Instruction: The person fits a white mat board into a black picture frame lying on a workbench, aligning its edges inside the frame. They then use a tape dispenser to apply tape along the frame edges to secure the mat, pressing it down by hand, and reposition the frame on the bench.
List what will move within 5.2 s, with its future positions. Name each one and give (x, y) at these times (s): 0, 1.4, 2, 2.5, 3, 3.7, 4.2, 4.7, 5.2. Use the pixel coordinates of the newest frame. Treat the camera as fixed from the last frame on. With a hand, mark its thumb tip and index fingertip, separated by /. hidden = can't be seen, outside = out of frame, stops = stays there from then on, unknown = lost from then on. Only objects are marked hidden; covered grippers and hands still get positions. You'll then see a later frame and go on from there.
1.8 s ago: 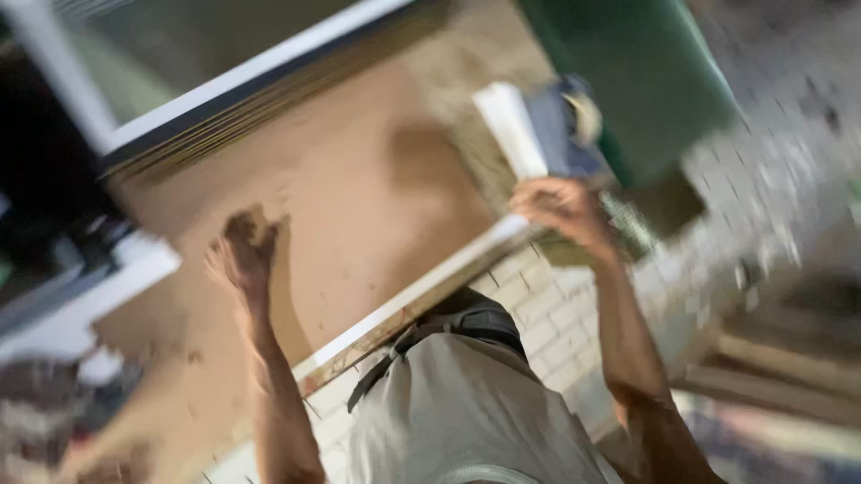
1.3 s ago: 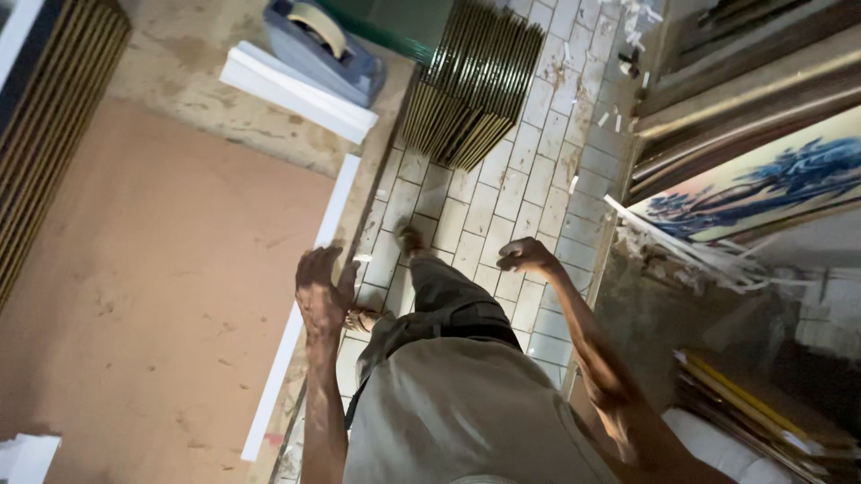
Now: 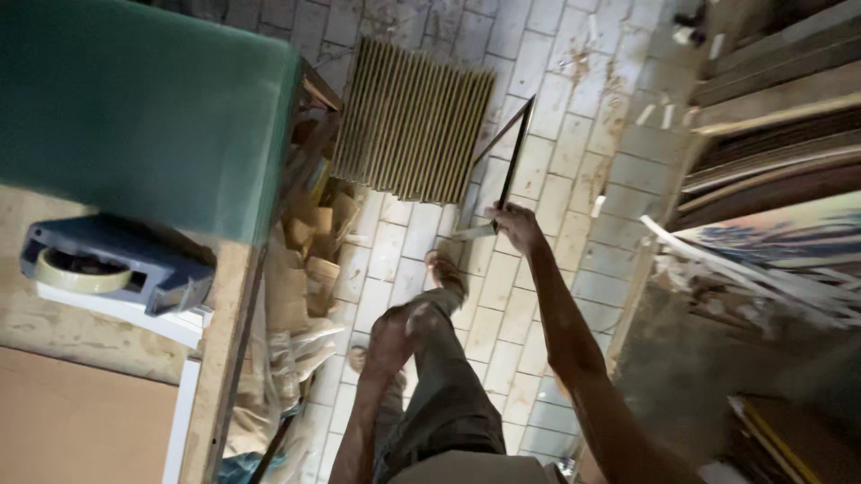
black picture frame: (495, 175) (57, 446) (59, 453) stops
clear glass pane: hidden hidden (196, 101) (133, 111) (63, 164) outside (77, 419) (82, 426) (86, 415)
left hand: (432, 321)/(426, 302) outside outside outside outside outside outside outside outside
right hand: (492, 206)/(489, 198) (191, 393)/(160, 385) (328, 127)/(341, 112) (352, 104)/(349, 128) (343, 46)/(357, 82) (172, 138)/(185, 156) (137, 259)/(125, 236) (136, 264)/(122, 246) (125, 278)/(120, 249)

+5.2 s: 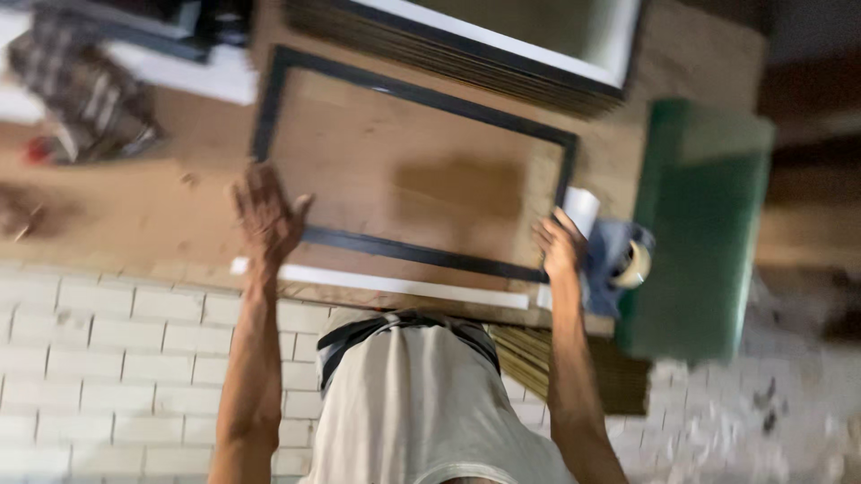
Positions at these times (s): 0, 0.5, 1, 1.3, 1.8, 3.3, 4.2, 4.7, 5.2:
left hand: (314, 189)/(265, 152) (311, 191)/(259, 160) (310, 193)/(259, 162) (309, 193)/(262, 162) (310, 199)/(261, 170) (309, 207)/(271, 169) (376, 277)/(377, 262) (258, 174)/(239, 144) (266, 188)/(237, 150)
right hand: (546, 214)/(554, 198) (534, 225)/(555, 202) (534, 248)/(544, 228) (522, 203)/(559, 154) (535, 194)/(564, 136) (524, 326)/(534, 312) (509, 303)/(523, 288) (459, 242)/(478, 201) (266, 193)/(277, 133)

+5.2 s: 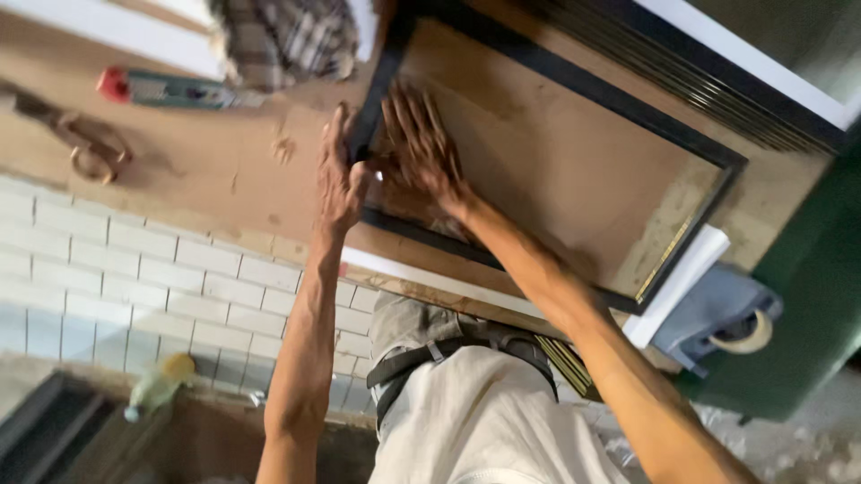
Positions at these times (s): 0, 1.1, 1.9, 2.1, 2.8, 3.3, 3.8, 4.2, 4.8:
black picture frame: (538, 161) (516, 165) (524, 168) stops
long white mat strip: hidden hidden (457, 279) (463, 278) (516, 194) (551, 119) (548, 121) (542, 121) (526, 162)
left hand: (365, 158)/(336, 102) (354, 125)/(330, 87) (430, 282)/(439, 267) (427, 284)/(429, 274) (414, 127)/(416, 102) (448, 104)/(448, 71) (445, 78)/(450, 60) (444, 84)/(449, 55) (431, 127)/(435, 99)
right hand: (362, 162)/(385, 86) (537, 299)/(573, 283) (554, 317)/(561, 305) (560, 327)/(565, 325) (627, 234)/(627, 225) (649, 188)/(668, 172) (604, 171)/(620, 151) (601, 159)/(611, 141) (595, 195)/(594, 183)

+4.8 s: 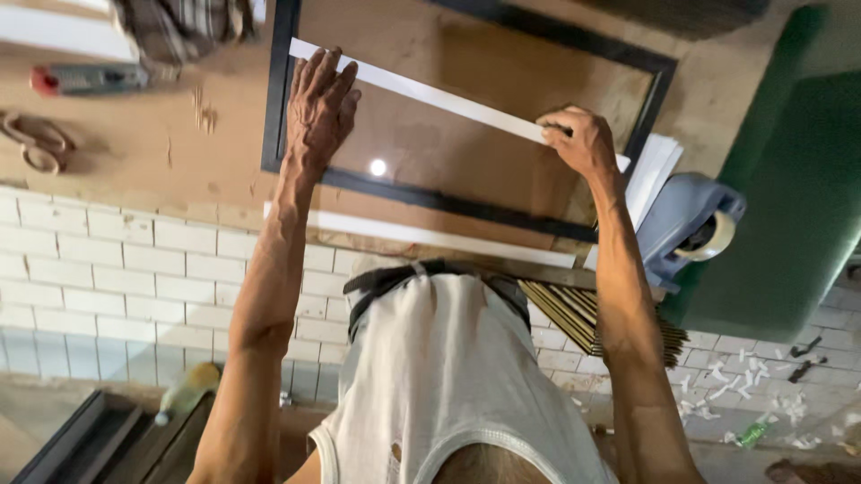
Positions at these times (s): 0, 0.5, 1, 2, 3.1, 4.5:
long white mat strip: (460, 106) (433, 195) (437, 186) (439, 194) (460, 197) (450, 199)
left hand: (358, 86)/(356, 58) (343, 186)/(333, 165) (351, 181)/(334, 145) (313, 182)/(291, 156) (316, 181)/(303, 165) (314, 186)/(299, 160)
right hand: (543, 131)/(540, 119) (545, 222)/(556, 210) (565, 217)/(571, 209) (591, 254)/(594, 228) (616, 239)/(615, 228) (602, 260)/(597, 229)

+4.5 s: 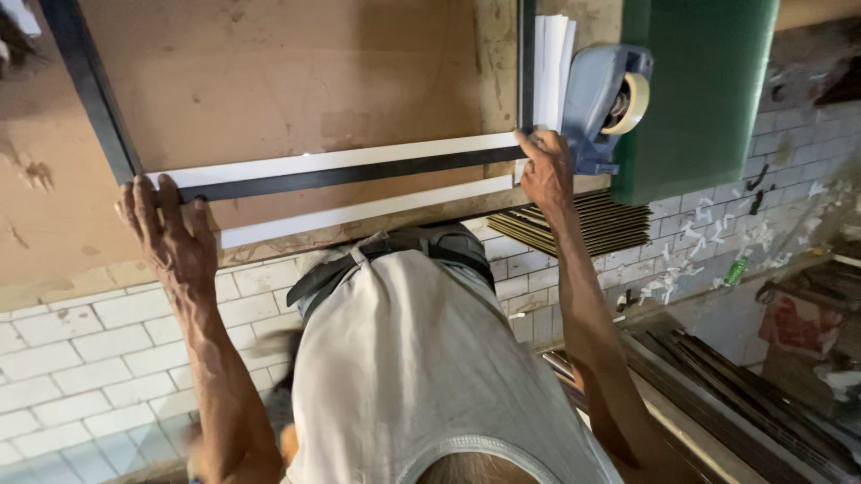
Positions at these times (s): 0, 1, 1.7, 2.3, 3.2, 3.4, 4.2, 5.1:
long white mat strip: hidden (344, 212) (249, 173) (486, 30) outside outside outside outside
left hand: (197, 202)/(165, 180) (287, 236)/(281, 216) (237, 209)/(199, 195) (290, 164)/(304, 152) outside outside outside (246, 56)/(216, 9)
right hand: (534, 163)/(517, 133) (467, 192)/(465, 183) (393, 199)/(391, 185) (496, 31)/(492, 21) outside outside (445, 2)/outside (537, 160)/(548, 140)

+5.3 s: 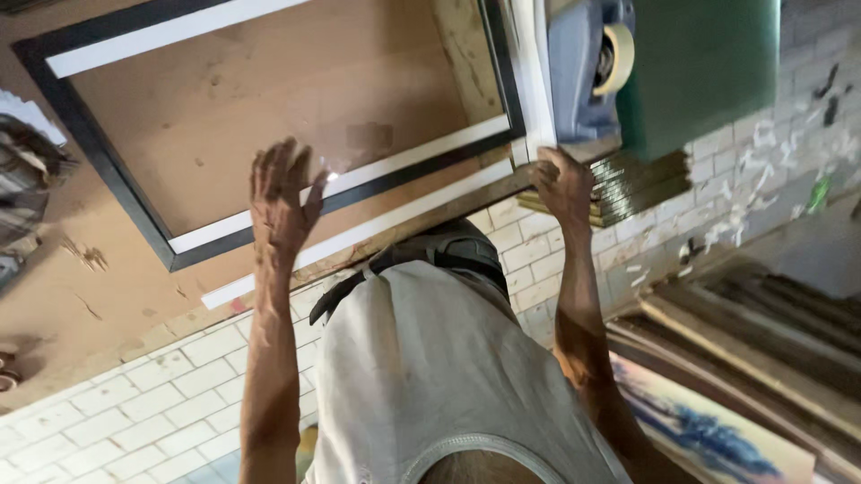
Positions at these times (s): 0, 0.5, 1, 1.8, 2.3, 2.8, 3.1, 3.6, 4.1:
short white mat strip: (538, 60) (534, 68) (539, 53) (535, 50) (535, 46) (534, 49) (534, 52) (559, 59) (527, 67)
left hand: (326, 172)/(306, 149) (353, 187)/(341, 161) (348, 192)/(336, 169) (358, 196)/(345, 179) (359, 199)/(348, 182) (357, 200)/(347, 182) (359, 204)/(348, 181) (403, 192)/(397, 166) (533, 138)/(524, 136)
right hand: (533, 170)/(541, 150) (512, 156)/(533, 146) (513, 154)/(531, 151) (510, 147)/(535, 141) (509, 150)/(528, 140) (509, 150)/(529, 142) (514, 152)/(526, 138) (548, 157)/(553, 150) (527, 184)/(529, 175)

